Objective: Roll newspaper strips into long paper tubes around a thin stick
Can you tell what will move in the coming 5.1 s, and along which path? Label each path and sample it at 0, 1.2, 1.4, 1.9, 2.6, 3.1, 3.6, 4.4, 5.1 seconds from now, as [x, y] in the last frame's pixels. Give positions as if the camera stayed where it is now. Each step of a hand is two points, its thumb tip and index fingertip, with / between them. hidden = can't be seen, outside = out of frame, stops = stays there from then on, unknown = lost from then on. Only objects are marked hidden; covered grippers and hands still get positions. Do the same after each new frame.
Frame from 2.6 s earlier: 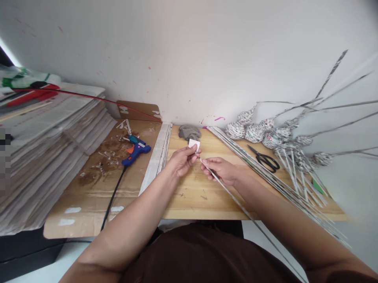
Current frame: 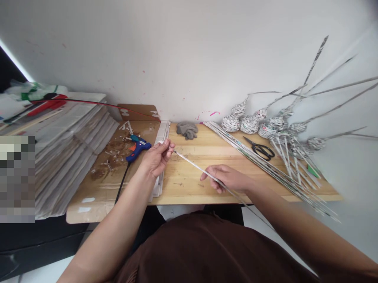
rolled newspaper tube: [220, 183] [207, 167] [199, 168] [181, 168] [180, 168] [174, 165] [192, 181] [186, 176] [151, 159]
left hand: [168, 142]/[170, 142] [148, 150]/[150, 150] [152, 152]/[154, 152] [153, 157]/[154, 154] [148, 155]/[150, 152] [149, 155]/[152, 153] [146, 156]/[149, 154] [143, 155]/[145, 152] [141, 154]/[143, 150]
right hand: [209, 169]/[207, 181] [203, 169]/[203, 171] [192, 170]/[192, 165] [178, 167]/[182, 174] [175, 167]/[179, 176] [175, 168]/[179, 172] [172, 170]/[178, 181] [160, 163]/[168, 174] [150, 161]/[157, 167]

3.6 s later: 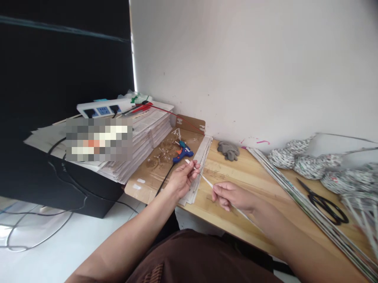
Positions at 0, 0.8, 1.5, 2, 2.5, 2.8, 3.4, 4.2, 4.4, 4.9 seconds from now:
rolled newspaper tube: [230, 204] [227, 197] [195, 167] [196, 170] [197, 171] [228, 204] [229, 204] [227, 202] [223, 199] [217, 199]
right hand: [213, 185]/[214, 198] [205, 175]/[208, 187] [195, 169]/[198, 176] [196, 174]/[198, 178] [197, 173]/[199, 178] [198, 170]/[198, 181] [199, 171]/[202, 181] [199, 171]/[201, 181] [198, 171]/[200, 182] [187, 165]/[190, 162]

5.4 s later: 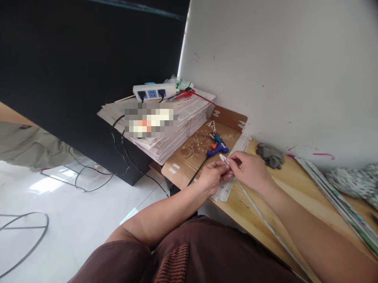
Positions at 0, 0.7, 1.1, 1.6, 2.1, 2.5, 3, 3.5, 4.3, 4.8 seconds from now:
rolled newspaper tube: [258, 211] [237, 200] [236, 202] [247, 201] [255, 199] [268, 204] [272, 207] [271, 208] [269, 207] [262, 202]
blue hot glue gun: [219, 146] [218, 145] [229, 137] [253, 136] [276, 152] [270, 163] [271, 161] [272, 163] [267, 164] [270, 147]
left hand: [231, 165]/[230, 164] [218, 166]/[217, 164] [215, 165]/[214, 163] [220, 157]/[217, 154] [230, 150]/[227, 147] [238, 149]/[235, 145] [241, 150]/[237, 146] [241, 150]/[237, 147] [239, 151]/[234, 147] [231, 150]/[226, 146]
right hand: [229, 159]/[230, 162] [210, 147]/[211, 149] [219, 145]/[221, 146] [240, 150]/[243, 145] [272, 162]/[260, 153] [270, 174]/[259, 168] [271, 174]/[264, 172] [270, 176]/[262, 172] [265, 175]/[259, 172] [269, 155]/[261, 158]

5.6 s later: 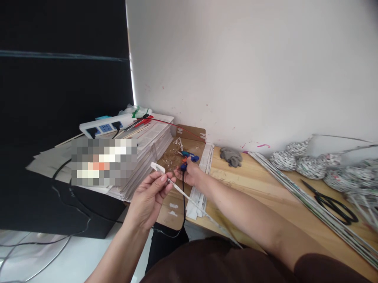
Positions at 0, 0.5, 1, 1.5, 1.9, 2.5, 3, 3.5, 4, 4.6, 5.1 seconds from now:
rolled newspaper tube: [198, 208] [204, 205] [211, 205] [217, 185] [238, 204] [228, 192] [225, 192] [224, 197] [223, 195] [225, 194] [227, 194]
blue hot glue gun: [198, 158] [188, 161] [190, 163] stops
left hand: [166, 178]/[162, 175] [176, 177]/[172, 173] [185, 174]/[181, 171] [203, 173]/[199, 171] [210, 178]/[207, 176] [209, 177]/[208, 175] [206, 179]/[205, 176] [203, 182]/[205, 176] [208, 187]/[208, 181] [202, 182]/[202, 171] [214, 187]/[210, 173]

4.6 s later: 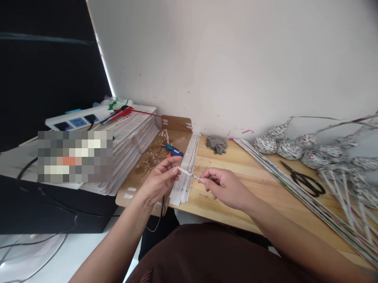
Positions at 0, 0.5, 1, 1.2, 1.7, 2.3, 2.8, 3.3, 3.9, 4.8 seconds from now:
rolled newspaper tube: [201, 179] [202, 179] [204, 181] [211, 183] [318, 195] hidden hidden hidden hidden hidden
left hand: [178, 169]/[180, 159] [190, 173]/[188, 161] [190, 173]/[189, 159] [190, 171]/[188, 159] [192, 167]/[189, 164] [200, 173]/[199, 178] [203, 194]/[201, 192] [198, 226]/[198, 223] [200, 226]/[200, 227] [202, 215]/[199, 216]
right hand: [202, 180]/[203, 185] [206, 181]/[203, 183] [209, 179]/[208, 188] [213, 186]/[211, 187] [286, 170]/[283, 171] [258, 158]/[259, 156] [211, 174]/[209, 175] stops

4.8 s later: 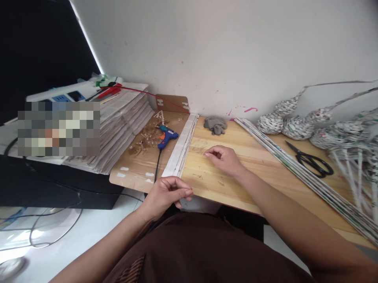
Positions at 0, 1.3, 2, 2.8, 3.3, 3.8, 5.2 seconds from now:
long newspaper strip: [182, 146] [183, 145] [196, 151] [208, 181] [207, 218] [203, 208] [206, 171]
left hand: [191, 192]/[189, 193] [168, 170]/[169, 170] [188, 179]/[197, 176] [199, 192]/[202, 192] [203, 143]/[200, 146] [202, 127]/[193, 131] [187, 121]/[184, 117]
right hand: [208, 154]/[206, 155] [208, 154]/[206, 155] [205, 155]/[193, 165] [211, 150]/[209, 152] [214, 145]/[210, 151] [217, 144]/[214, 148] [212, 159]/[208, 156]

